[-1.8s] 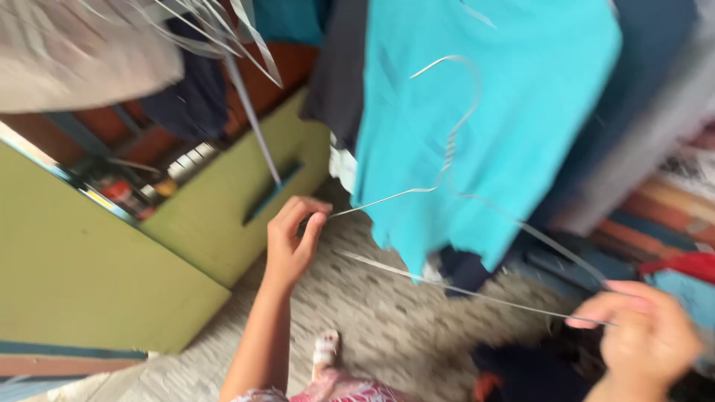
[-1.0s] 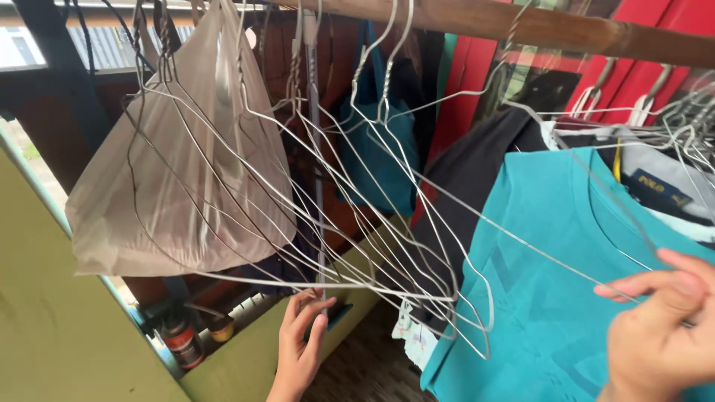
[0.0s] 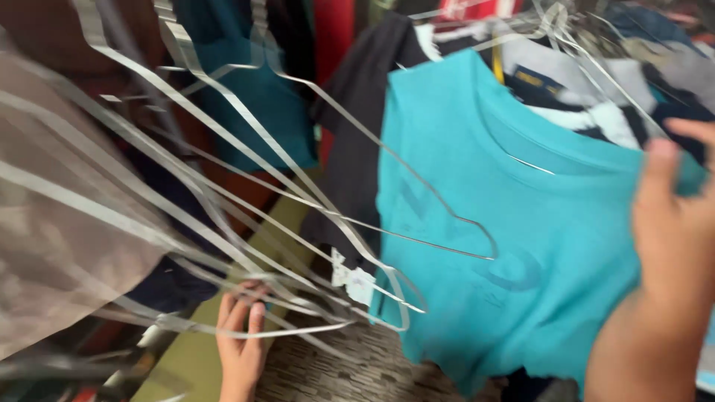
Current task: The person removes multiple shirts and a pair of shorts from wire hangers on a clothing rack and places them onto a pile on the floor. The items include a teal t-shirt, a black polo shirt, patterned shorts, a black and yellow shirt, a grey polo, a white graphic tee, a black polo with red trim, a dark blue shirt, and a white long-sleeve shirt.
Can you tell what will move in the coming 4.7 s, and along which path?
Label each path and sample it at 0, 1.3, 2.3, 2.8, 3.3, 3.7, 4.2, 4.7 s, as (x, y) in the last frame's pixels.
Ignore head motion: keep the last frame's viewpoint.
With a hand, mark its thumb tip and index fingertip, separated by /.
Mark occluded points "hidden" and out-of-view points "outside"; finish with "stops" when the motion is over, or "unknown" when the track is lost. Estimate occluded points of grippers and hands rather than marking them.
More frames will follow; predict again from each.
teal t-shirt: (520, 229) (538, 333) outside outside outside outside outside outside
wire hanger: (531, 163) (654, 297) outside outside outside outside outside outside
left hand: (259, 305)/(269, 292) (424, 305)/(410, 274) outside outside/(713, 386) outside outside outside outside
right hand: (667, 142)/(670, 129) outside outside outside unknown

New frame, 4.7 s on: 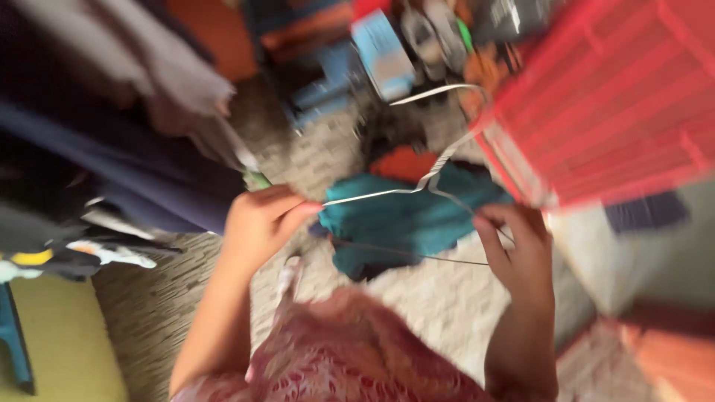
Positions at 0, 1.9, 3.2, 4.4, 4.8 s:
wire hanger: (425, 218) outside outside hidden hidden
left hand: (322, 213)/(302, 223) outside outside outside outside
right hand: (478, 223)/(483, 216) outside outside unknown

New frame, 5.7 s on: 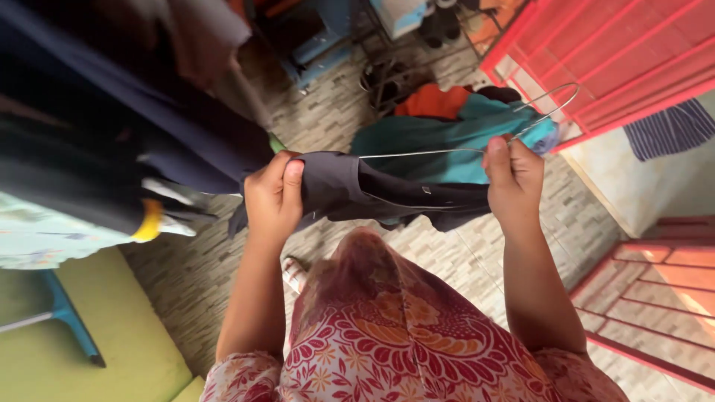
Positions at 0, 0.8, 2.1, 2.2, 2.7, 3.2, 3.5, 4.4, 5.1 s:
black t-shirt: (374, 195) (377, 170) (435, 169) (435, 167) (442, 160) stops
wire hanger: (441, 168) (604, 187) (566, 302) (558, 270) (594, 203) (473, 154) (378, 162) hidden outside
left hand: (296, 162)/(299, 176) (276, 84)/(278, 101) (489, 173)/(507, 138) (487, 174)/(506, 138) (515, 106)/(525, 82) (428, 126)/(430, 119) (285, 171)/(285, 174) outside outside
right hand: (499, 139)/(487, 167) (695, 185)/(678, 195) (617, 331)/(593, 330) (605, 305)/(580, 305) (672, 217)/(636, 230) (510, 138)/(510, 162) (418, 146)/(416, 142) unknown

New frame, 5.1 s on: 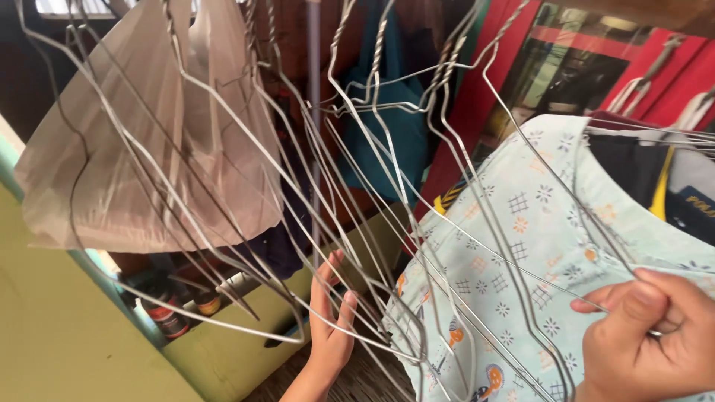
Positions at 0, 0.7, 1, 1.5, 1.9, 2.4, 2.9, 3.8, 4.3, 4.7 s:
wire hanger: (503, 173) (364, 193) (364, 193) (364, 193) (364, 193) (364, 193) hidden hidden hidden hidden
pale mint patterned top: (536, 274) (536, 274) (536, 274) (536, 274) (575, 293) (588, 292) outside outside outside outside
wire hanger: (605, 233) (605, 233) (605, 233) (605, 233) (602, 239) (600, 232) (702, 360) outside hidden hidden
left hand: (349, 294)/(336, 256) (361, 298)/(361, 265) (381, 304)/(379, 273) (408, 301)/(408, 269) (409, 300)/(410, 270) (400, 307)/(401, 278) (427, 332)/(424, 295) outside outside outside
right hand: (656, 277)/(643, 272) (663, 348)/(636, 290) unknown

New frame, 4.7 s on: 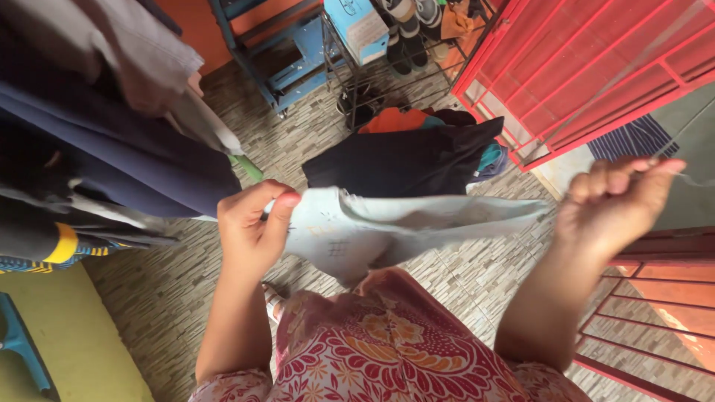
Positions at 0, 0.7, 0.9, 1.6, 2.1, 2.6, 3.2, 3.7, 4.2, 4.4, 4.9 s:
pale mint patterned top: (385, 229) (327, 172) (378, 136) (414, 165) (414, 178) (420, 154) stops
wire hanger: (614, 184) (618, 189) (630, 217) (609, 261) (573, 249) (506, 173) (331, 161) (33, 54) outside outside outside
left hand: (294, 193)/(293, 208) (304, 111)/(314, 127) (400, 50)/(401, 72) (468, 156)/(479, 143) (453, 172)/(463, 161) (445, 116)/(445, 96) (144, 196)/(157, 208) outside outside outside outside
right hand: (679, 166)/(643, 166) (703, 200)/(691, 215) (708, 237)/(702, 255) (654, 292)/(647, 293) (626, 280)/(607, 278) (544, 165)/(531, 179) (490, 129)/(473, 136) (288, 5)/(281, 21) outside outside outside

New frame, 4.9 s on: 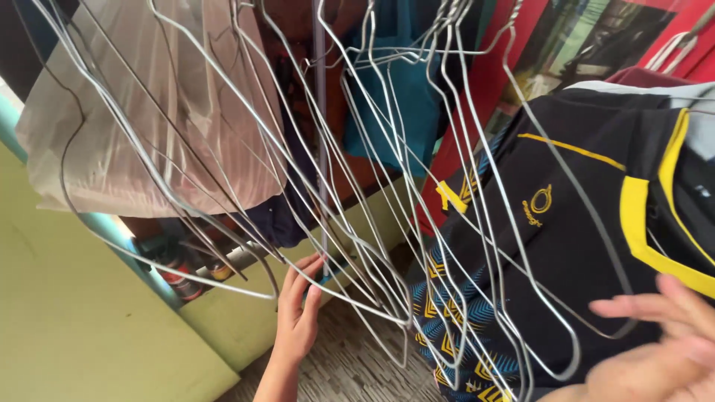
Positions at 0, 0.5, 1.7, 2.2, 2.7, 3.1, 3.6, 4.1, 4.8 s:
black and yellow jersey: (570, 246) (570, 246) (636, 385) outside outside outside outside outside outside
left hand: (315, 286)/(326, 260) (367, 292)/(379, 267) (457, 301)/(465, 281) outside outside outside outside outside outside
right hand: (712, 351)/(670, 286) outside outside outside outside unknown

